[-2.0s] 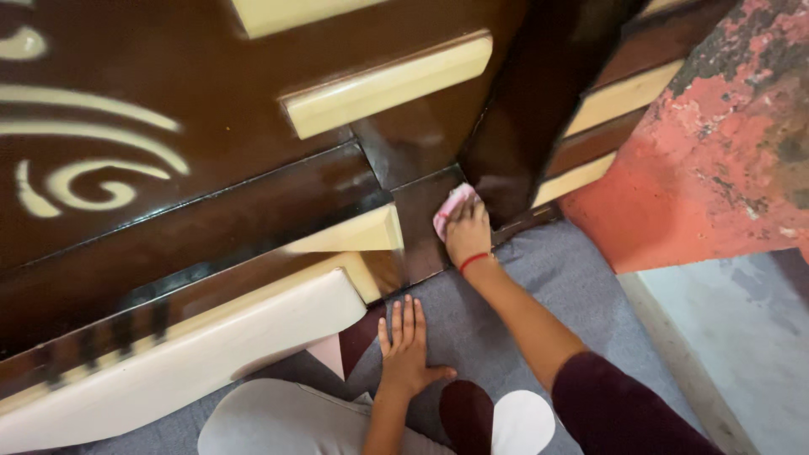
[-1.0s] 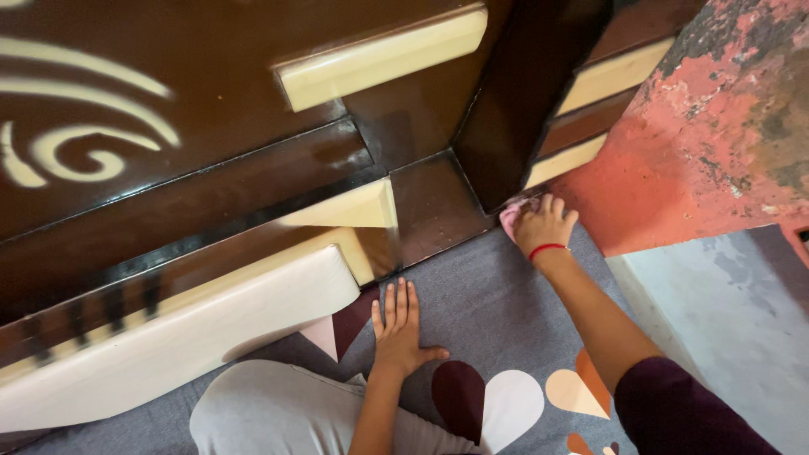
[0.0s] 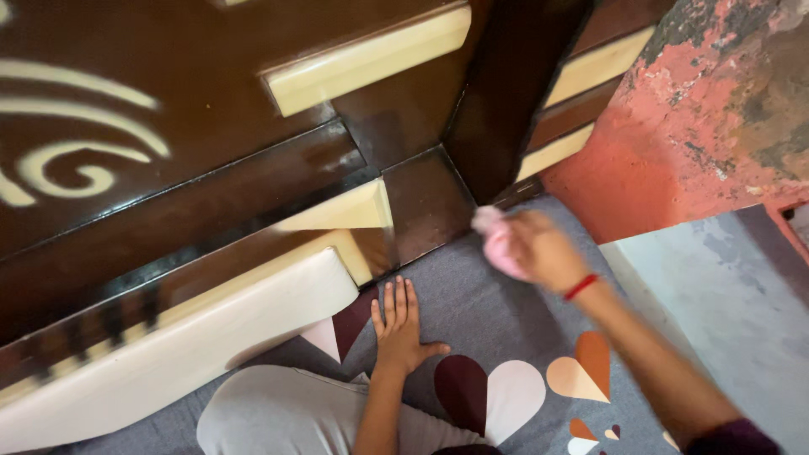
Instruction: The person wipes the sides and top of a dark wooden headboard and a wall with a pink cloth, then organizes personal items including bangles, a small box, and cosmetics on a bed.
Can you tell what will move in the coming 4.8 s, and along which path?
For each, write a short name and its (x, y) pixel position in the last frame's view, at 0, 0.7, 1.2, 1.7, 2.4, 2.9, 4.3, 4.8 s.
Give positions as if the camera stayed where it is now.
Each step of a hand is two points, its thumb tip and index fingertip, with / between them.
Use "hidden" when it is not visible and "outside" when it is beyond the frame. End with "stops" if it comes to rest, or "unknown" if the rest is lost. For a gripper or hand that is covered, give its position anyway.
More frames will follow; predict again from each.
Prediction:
pink and white cloth: (498, 241) (407, 215) (429, 165) (473, 214) (546, 185) (529, 254) outside outside
left hand: (448, 353)/(404, 282) (449, 352)/(406, 282) (449, 354)/(405, 282) (449, 352)/(404, 282) (448, 353)/(404, 282) (448, 349)/(406, 277) outside outside
right hand: (508, 244)/(509, 231) (400, 251)/(395, 233) (417, 185)/(424, 159) (462, 231)/(472, 220) (538, 194)/(539, 195) (539, 237)/(528, 239) outside outside

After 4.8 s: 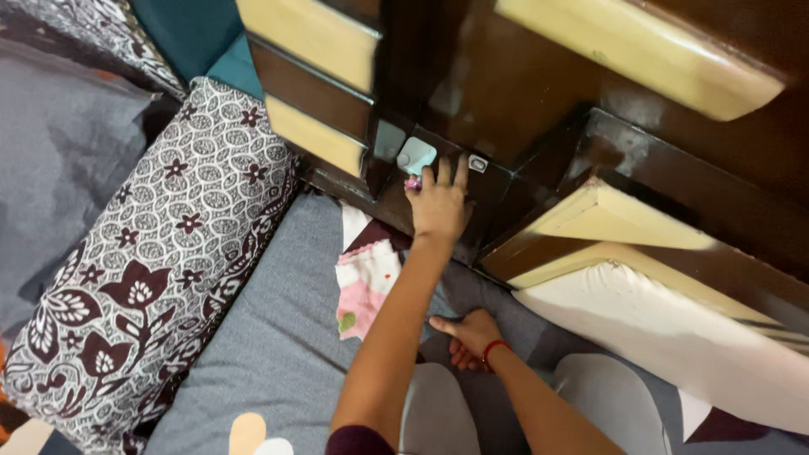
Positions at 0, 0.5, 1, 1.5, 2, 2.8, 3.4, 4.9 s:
pink and white cloth: (364, 286) (364, 286) (364, 286) (364, 286) (364, 286) (364, 286) (364, 286) (506, 207)
pink cosmetic packet: (413, 183) (347, 247) (283, 310) stops
small mint green box: (416, 155) (416, 155) (416, 155) (421, 157) hidden hidden hidden (301, 378)
square single-pill blister pack: (478, 163) (478, 163) (478, 163) (478, 163) (478, 161) (435, 217) hidden (313, 380)
left hand: (468, 203)/(462, 157) (401, 250)/(396, 240) (380, 269)/(371, 247) (434, 183)/(435, 152) (483, 172)/(468, 157) (460, 217)/(450, 215) (317, 384)/(308, 391) (468, 214)/(518, 190)
right hand: (433, 319)/(457, 349) (436, 324)/(464, 353) (434, 315)/(463, 347) (431, 316)/(459, 346) (431, 312)/(457, 345) (437, 316)/(462, 347) (438, 316)/(459, 344) (435, 331)/(430, 284)

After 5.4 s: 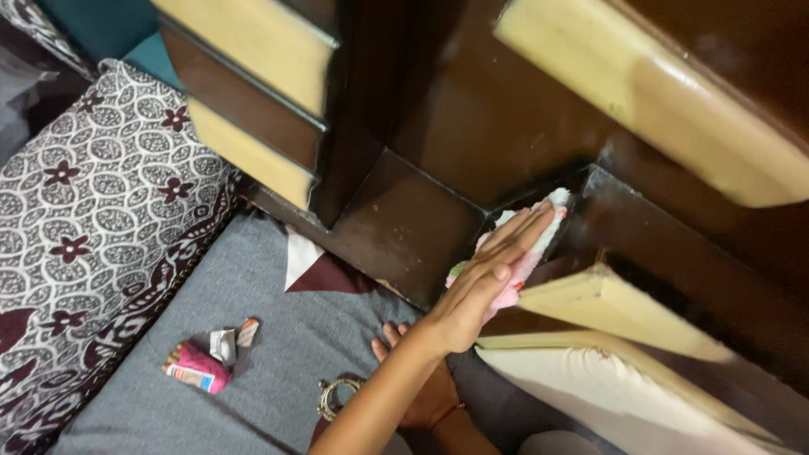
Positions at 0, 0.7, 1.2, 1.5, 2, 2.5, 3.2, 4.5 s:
pink and white cloth: (516, 249) (486, 234) (437, 338) (405, 276) (419, 256) (431, 206) (341, 247) (435, 208)
left hand: (505, 265)/(548, 211) (481, 227)/(494, 209) (432, 337)/(443, 307) (433, 310)/(435, 279) (434, 298)/(452, 265) (464, 237)/(459, 195) (367, 288)/(351, 250) (455, 249)/(473, 211)

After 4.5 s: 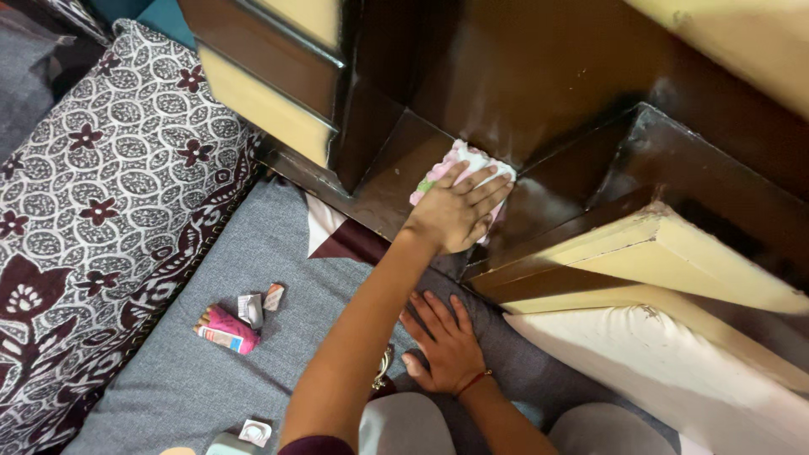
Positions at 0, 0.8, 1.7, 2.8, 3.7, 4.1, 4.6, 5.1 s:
pink and white cloth: (465, 181) (349, 216) (263, 162) outside outside outside outside (474, 446)
black eyeglasses: hidden hidden hidden hidden hidden hidden outside (387, 450)
left hand: (487, 222)/(507, 182) (395, 227)/(363, 196) (299, 167)/(267, 142) outside outside outside outside (344, 443)/(359, 425)
right hand: (407, 354)/(404, 310) (405, 357)/(405, 311) (410, 354)/(407, 307) outside outside unknown

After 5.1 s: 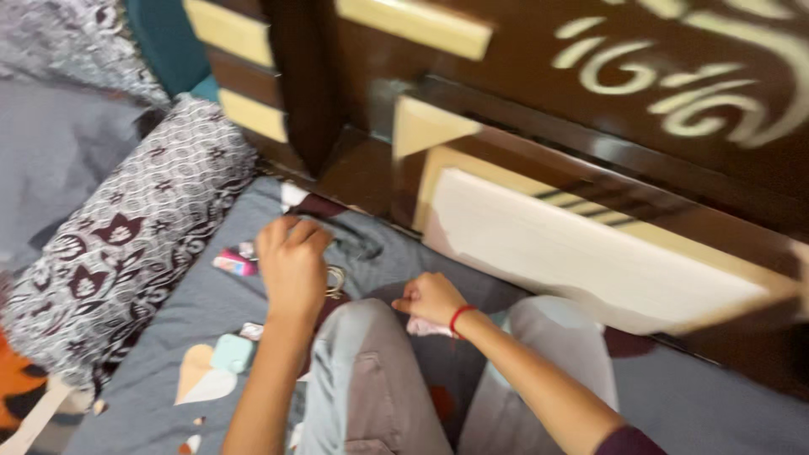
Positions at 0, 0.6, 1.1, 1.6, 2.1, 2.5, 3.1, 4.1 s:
pink and white cloth: (427, 326) (407, 309) (417, 314) (420, 319) (420, 320) stops
pink cosmetic packet: (234, 263) (234, 263) (234, 263) (234, 263) (233, 250) (390, 168) (426, 160) (425, 165)
black eyeglasses: (339, 240) (383, 145) stops
left hand: (316, 247)/(324, 235) (368, 139)/(371, 137) (373, 129)/(375, 122) (239, 240)/(183, 233) (242, 255)/(226, 247) (390, 184)/(382, 166) (410, 186)/(420, 169) (286, 264)/(241, 241)
right hand: (393, 305)/(407, 303) (374, 281)/(400, 292) (378, 287)/(402, 298) (383, 289)/(405, 302) (382, 290)/(406, 303) (384, 288)/(406, 302) (387, 291)/(405, 305) (386, 295)/(408, 310)

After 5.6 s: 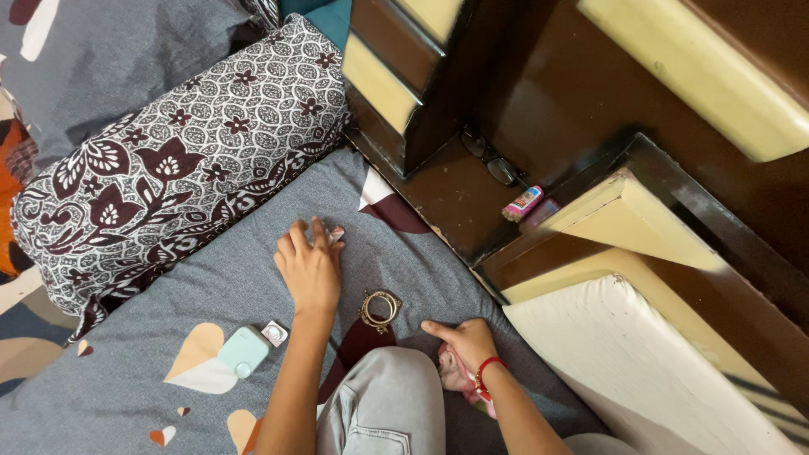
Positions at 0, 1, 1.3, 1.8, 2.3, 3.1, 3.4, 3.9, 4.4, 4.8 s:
small foil pill strips: (332, 234) (490, 182) (519, 185) (522, 181) (522, 171) stops
small mint green box: (243, 351) (243, 351) (243, 351) (243, 351) (243, 351) (243, 351) (243, 351) (243, 351) (246, 342) (397, 185)
bunch of metal bangles: (379, 308) (379, 308) (379, 308) (379, 308) (379, 308) (526, 154) (620, 112) (653, 147) stops
left hand: (339, 246)/(312, 221) (487, 190)/(481, 174) (515, 193)/(510, 184) (506, 198)/(517, 181) (388, 255)/(385, 243) (500, 150)/(489, 143) (608, 95)/(606, 51) (601, 116)/(557, 116) (263, 359)/(229, 317) (400, 211)/(380, 179)

